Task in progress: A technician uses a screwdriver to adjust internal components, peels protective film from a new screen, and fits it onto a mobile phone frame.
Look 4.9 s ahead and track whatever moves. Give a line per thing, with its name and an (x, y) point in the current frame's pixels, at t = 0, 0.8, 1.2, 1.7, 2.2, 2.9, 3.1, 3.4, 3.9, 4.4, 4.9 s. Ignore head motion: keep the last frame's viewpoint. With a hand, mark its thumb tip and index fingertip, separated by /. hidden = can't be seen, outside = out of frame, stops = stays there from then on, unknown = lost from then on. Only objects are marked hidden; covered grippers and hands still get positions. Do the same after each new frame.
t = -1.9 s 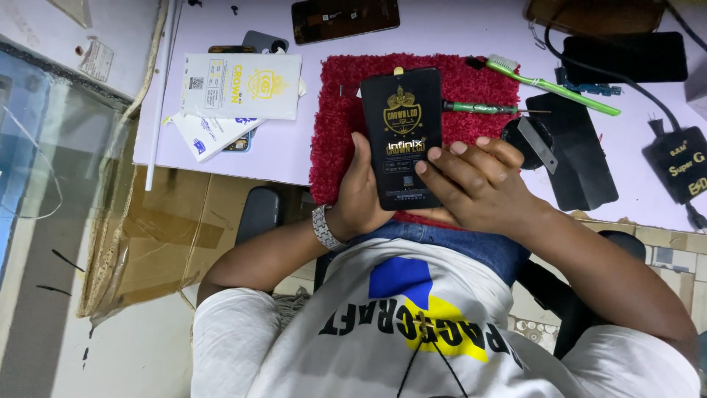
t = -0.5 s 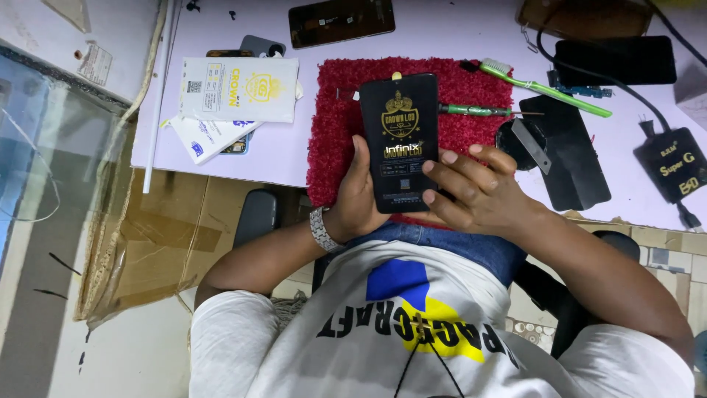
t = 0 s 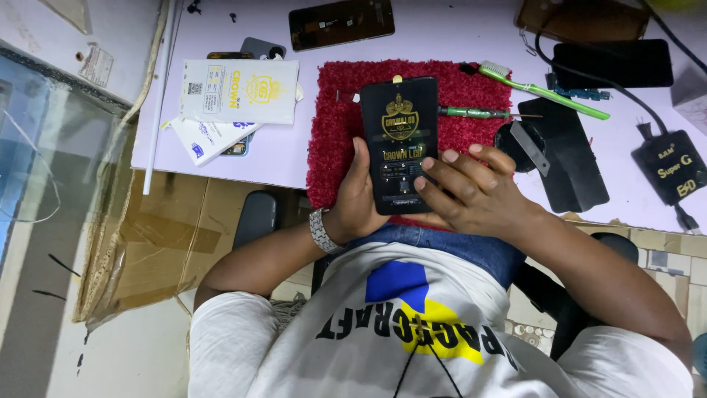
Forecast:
left hand: (357, 139)/(419, 128) (344, 136)/(421, 137) (346, 136)/(422, 137) (345, 139)/(424, 143) (350, 143)/(426, 141) (364, 152)/(432, 136) (368, 157)/(432, 139) (369, 155)/(431, 135) (368, 149)/(431, 135) (353, 138)/(425, 145) (356, 137)/(427, 140)
right hand: (415, 212)/(415, 184) (408, 241)/(403, 212) (411, 250)/(406, 210) (409, 251)/(401, 208) (412, 246)/(405, 200) (418, 239)/(417, 181) (414, 238)/(411, 180) (414, 236)/(413, 173) (414, 235)/(418, 172) (438, 243)/(421, 213) (416, 238)/(403, 203)

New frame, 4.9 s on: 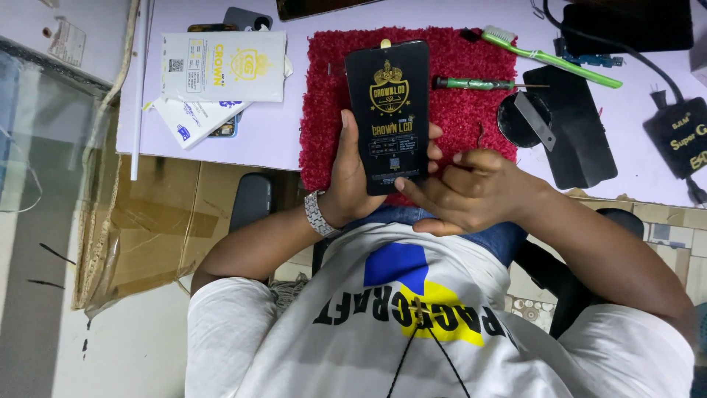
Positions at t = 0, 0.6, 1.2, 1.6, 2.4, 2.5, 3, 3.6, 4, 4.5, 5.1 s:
black smartphone with gold-printed screen film: (391, 118) (391, 119) (392, 120) (410, 133) (400, 139) (391, 125) (391, 124) (392, 121) (393, 120) (394, 124) (403, 136)
left hand: (350, 114)/(425, 116) (347, 119)/(425, 121) (352, 123)/(425, 121) (366, 143)/(434, 127) (354, 131)/(424, 122) (350, 122)/(428, 124) (350, 119)/(430, 127) (350, 119)/(428, 125) (351, 120)/(432, 128) (354, 127)/(429, 128) (357, 141)/(431, 125)
right hand: (416, 220)/(401, 185) (419, 227)/(406, 190) (415, 228)/(406, 187) (412, 222)/(401, 165) (416, 222)/(414, 169) (419, 229)/(410, 192) (423, 216)/(402, 192) (422, 217)/(402, 195) (420, 217)/(401, 193) (417, 219)/(399, 193) (413, 215)/(403, 159)

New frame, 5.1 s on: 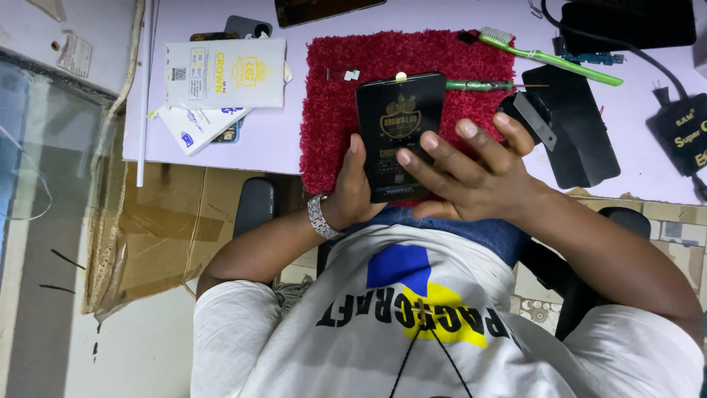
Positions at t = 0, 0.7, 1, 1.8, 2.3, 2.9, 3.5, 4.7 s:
left hand: (353, 143)/(426, 125) (352, 132)/(430, 145) (349, 122)/(427, 147) (357, 123)/(427, 155) (359, 124)/(430, 156) (360, 123)/(430, 153) (359, 122)/(431, 156) (353, 121)/(430, 139)
right hand: (411, 215)/(400, 160) (449, 148)/(444, 131) (438, 139)/(436, 130) (421, 169)/(416, 168) (423, 167)/(419, 167) (429, 160)/(425, 159) (430, 158)/(427, 154) (425, 145)/(420, 137)

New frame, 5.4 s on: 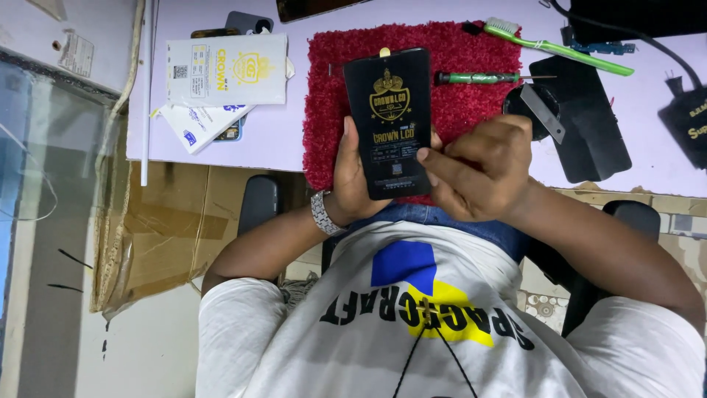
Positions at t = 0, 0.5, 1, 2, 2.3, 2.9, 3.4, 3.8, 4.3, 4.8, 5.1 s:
black smartphone with gold-printed screen film: (391, 124) (393, 125) (393, 125) (383, 117) (387, 120) (384, 115) (386, 118) (386, 118) (406, 131) (412, 139) (407, 138)
left hand: (349, 120)/(419, 110) (353, 133)/(416, 103) (349, 128)/(415, 101) (336, 104)/(426, 120) (351, 117)/(435, 125) (341, 113)/(424, 116) (344, 112)/(426, 120) (346, 116)/(420, 117) (360, 128)/(427, 124) (371, 142)/(437, 124) (363, 143)/(425, 123)
right hand: (431, 175)/(422, 159) (404, 198)/(400, 160) (403, 199)/(400, 160) (397, 216)/(378, 178) (388, 227)/(379, 180) (434, 229)/(419, 192) (428, 222)/(410, 196) (427, 225)/(412, 198) (409, 233)/(406, 180) (407, 230)/(426, 165) (421, 226)/(438, 166)

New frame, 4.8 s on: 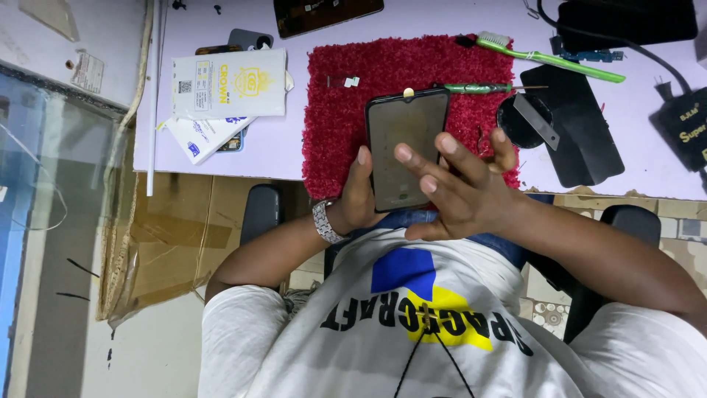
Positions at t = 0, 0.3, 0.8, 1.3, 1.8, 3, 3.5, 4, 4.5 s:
left hand: (366, 153)/(428, 135) (359, 154)/(417, 135) (357, 146)/(412, 133) (356, 149)/(419, 134) (352, 140)/(414, 137) (349, 134)/(416, 138) (351, 144)/(412, 130) (357, 154)/(418, 137) (359, 154)/(420, 135)
right hand: (403, 238)/(418, 175) (415, 234)/(429, 175) (395, 229)/(395, 184) (411, 224)/(415, 176) (394, 231)/(390, 191) (410, 236)/(409, 196) (429, 236)/(429, 187) (412, 209)/(437, 141) (411, 208)/(437, 137)

